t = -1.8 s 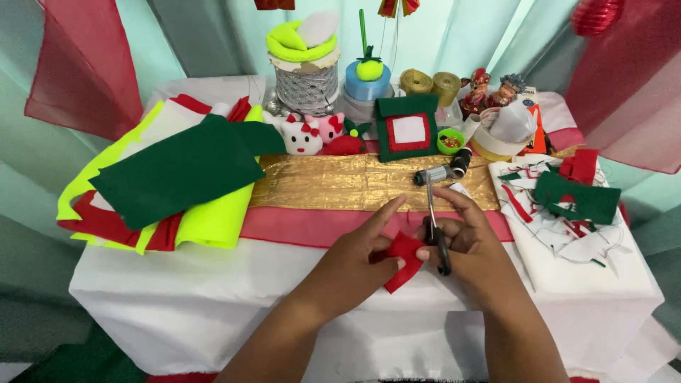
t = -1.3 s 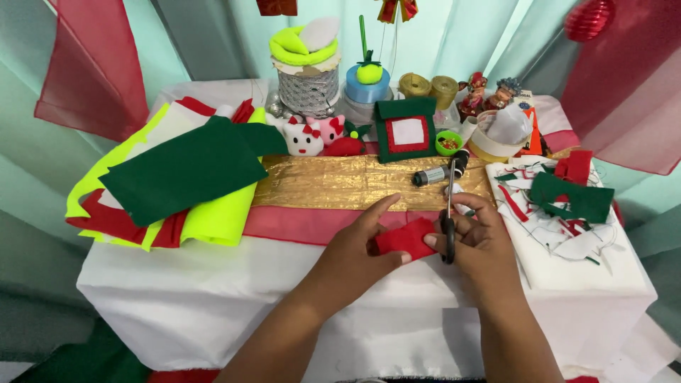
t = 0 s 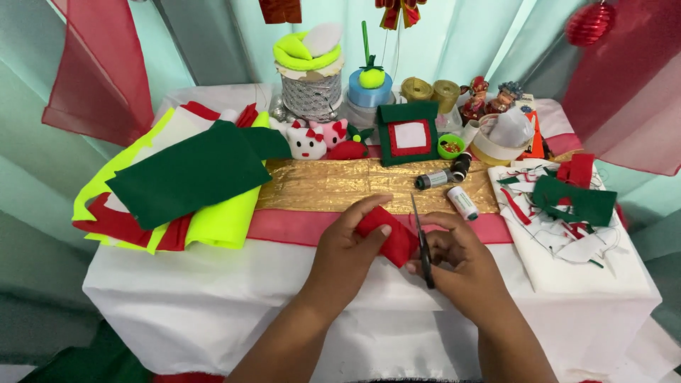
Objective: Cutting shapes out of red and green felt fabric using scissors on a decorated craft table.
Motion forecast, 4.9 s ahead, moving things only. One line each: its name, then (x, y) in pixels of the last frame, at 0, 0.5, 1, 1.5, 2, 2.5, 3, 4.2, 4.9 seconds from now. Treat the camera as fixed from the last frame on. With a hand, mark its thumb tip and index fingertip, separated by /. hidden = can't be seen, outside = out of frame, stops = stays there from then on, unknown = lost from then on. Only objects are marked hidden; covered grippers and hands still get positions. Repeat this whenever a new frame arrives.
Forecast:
small red felt square: (389, 235) (397, 251) (411, 239) (387, 226) (375, 216) stops
black-handled scissors: (422, 245) (428, 235) (442, 226) (443, 226) (432, 278) (419, 282) (424, 283) (418, 283) (415, 282)
left hand: (386, 225)/(393, 200) (397, 240)/(408, 214) (403, 251)/(426, 225) (393, 233)/(393, 200) (389, 231)/(381, 193) (395, 237)/(384, 193) stops
right hand: (408, 269)/(418, 222) (415, 259)/(423, 212) (422, 249)/(444, 211) (426, 243)/(443, 211) (411, 291)/(425, 267) (404, 294)/(414, 275) (410, 294)/(416, 274) (403, 296)/(410, 276) (402, 297)/(408, 274)

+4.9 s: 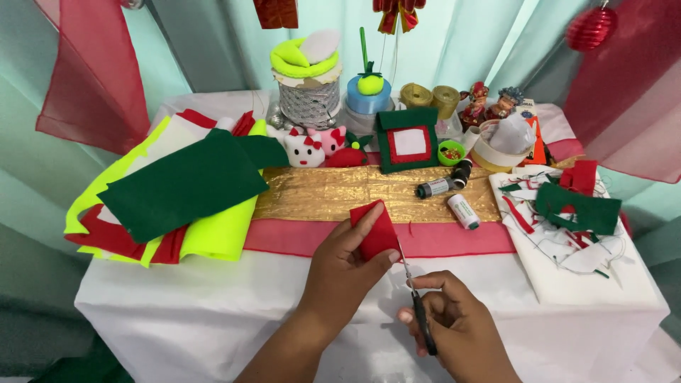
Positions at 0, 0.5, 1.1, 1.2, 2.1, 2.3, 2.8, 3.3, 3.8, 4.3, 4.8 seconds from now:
small red felt square: (376, 231) (379, 234) (380, 239) (378, 240) (350, 229) (359, 226) (367, 220) (356, 214) (319, 227) stops
black-handled scissors: (415, 296) (417, 295) (442, 283) (458, 259) (435, 238) (432, 239) (440, 241) (439, 238) (439, 239) (445, 241) (514, 253)
large dark green felt sheet: (188, 183) (188, 183) (188, 183) (188, 183) (188, 183) (188, 183) (188, 183) (188, 183) (188, 183) (198, 166) (420, 222)
left hand: (396, 253)/(382, 206) (398, 256)/(387, 208) (382, 240)/(387, 212) (378, 239)/(390, 216) (324, 202)/(331, 184) (349, 229)/(347, 209) (350, 228)/(355, 207) (343, 224)/(343, 200) (257, 216)/(263, 169) (140, 184)/(145, 158) (370, 201)/(378, 206)
right hand: (402, 311)/(407, 287) (402, 308)/(407, 286) (425, 295)/(437, 263) (438, 280)/(459, 238) (439, 247)/(443, 214) (428, 255)/(444, 212) (445, 256)/(441, 220) (445, 256)/(440, 222) (444, 257)/(440, 225) (445, 261)/(446, 221) (479, 259)/(513, 243)

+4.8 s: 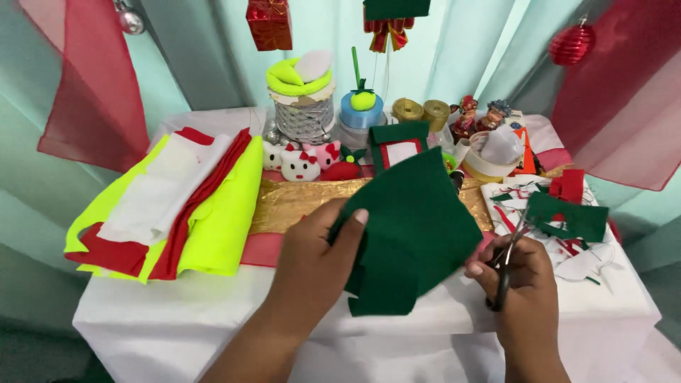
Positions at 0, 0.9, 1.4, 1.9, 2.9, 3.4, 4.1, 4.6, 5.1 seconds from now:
black-handled scissors: (504, 261) (547, 281) (628, 300) (541, 265) (549, 244) (489, 247) (493, 248) (504, 253) (478, 260)
large dark green felt sheet: (410, 232) (455, 309) (520, 340) (401, 283) (429, 278) (386, 260) (385, 266) (380, 254) (391, 296)
left hand: (361, 213)/(369, 218) (396, 289)/(404, 240) outside/(447, 284) (331, 230)/(349, 196) (405, 302)/(428, 246) (358, 258)/(374, 224) (357, 261)/(366, 227) (363, 273)/(367, 214) (364, 323)/(406, 241)
right hand: (471, 267)/(503, 251) (502, 289)/(534, 258) (664, 375)/(636, 356) (496, 258)/(533, 242) (512, 249)/(537, 227) (458, 266)/(479, 238) (465, 264)/(476, 227) (475, 269)/(479, 234) (445, 276)/(453, 248)

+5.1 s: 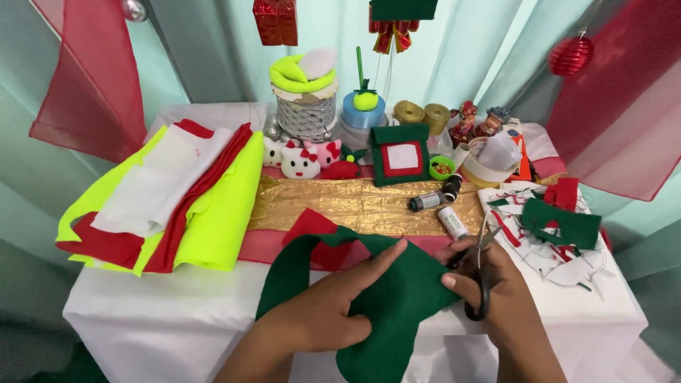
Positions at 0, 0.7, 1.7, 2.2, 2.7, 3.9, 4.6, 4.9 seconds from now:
black-handled scissors: (477, 263) (535, 296) (498, 280) (475, 332) (456, 347) (445, 350) (431, 340) (423, 337)
large dark green felt sheet: (392, 295) (429, 302) (422, 300) (365, 307) (366, 329) (369, 334) stops
left hand: (365, 321)/(408, 240) (313, 246)/(267, 178) (382, 290)/(398, 241) (402, 305)/(398, 238) (377, 297)/(399, 277) (369, 324)/(401, 280) (369, 317)/(398, 281) (370, 319)/(397, 283)
right hand: (443, 277)/(452, 250) (496, 314)/(518, 288) (468, 288)/(483, 266) (452, 363)/(442, 327) (442, 373)/(445, 348) (441, 378)/(431, 355) (415, 373)/(425, 350) (406, 368)/(415, 347)

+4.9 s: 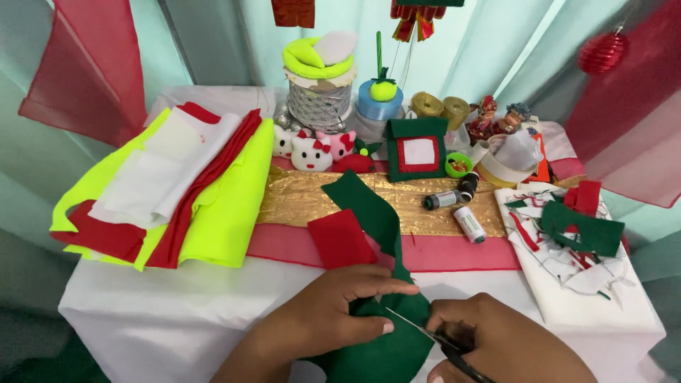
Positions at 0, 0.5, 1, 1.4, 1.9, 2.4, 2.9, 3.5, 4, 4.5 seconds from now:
black-handled scissors: (441, 344) (431, 339) (498, 308) (509, 277) (515, 282) (503, 285) (494, 270) (420, 233) (435, 253) (491, 264)
large dark green felt sheet: (383, 343) (381, 337) (387, 338) (303, 294) (91, 42) (80, 267) (422, 291) (365, 312) (361, 317) (363, 312)
long dark green felt offcut: hidden hidden hidden hidden hidden (172, 109) (135, 123) stops
left hand: (388, 325)/(416, 287) (392, 328)/(416, 293) (389, 325)/(413, 266) (320, 221)/(342, 138) (36, 7)/outside (112, 152)/(121, 153) (402, 241)/(448, 227) (362, 273)/(370, 248) (357, 271)/(368, 251) (358, 269)/(368, 246)
right hand: (423, 376)/(432, 353) (414, 368)/(426, 338) (470, 327)/(474, 303) (480, 285)/(484, 269) (485, 285)/(487, 270) (472, 289)/(476, 278) (467, 272)/(462, 256) (426, 257)/(416, 215) (427, 265)/(423, 246) (471, 289)/(482, 221)

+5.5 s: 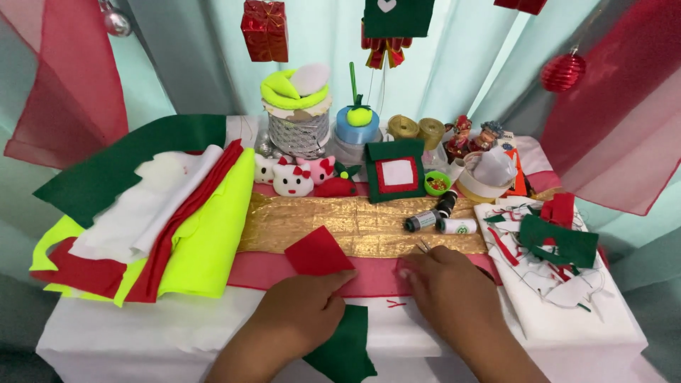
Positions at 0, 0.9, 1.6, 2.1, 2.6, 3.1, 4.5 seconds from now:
black-handled scissors: (428, 252) (452, 266) (452, 266) (456, 279) (444, 266) (507, 255) (476, 267)
large dark green felt sheet: (345, 347) (346, 345) (348, 339) (363, 325) (391, 311) (413, 293) (384, 309)
left hand: (342, 294)/(353, 273) (343, 295)/(354, 273) (342, 293)/(357, 272) (340, 282)/(364, 271) (361, 250)/(372, 240) (364, 283)/(378, 259) (332, 314)/(363, 258)
right hand: (410, 271)/(406, 260) (398, 299)/(396, 299) (515, 267)/(518, 248) (466, 303)/(453, 273) (430, 299)/(424, 255) (463, 271)/(495, 241) (447, 291)/(465, 253)

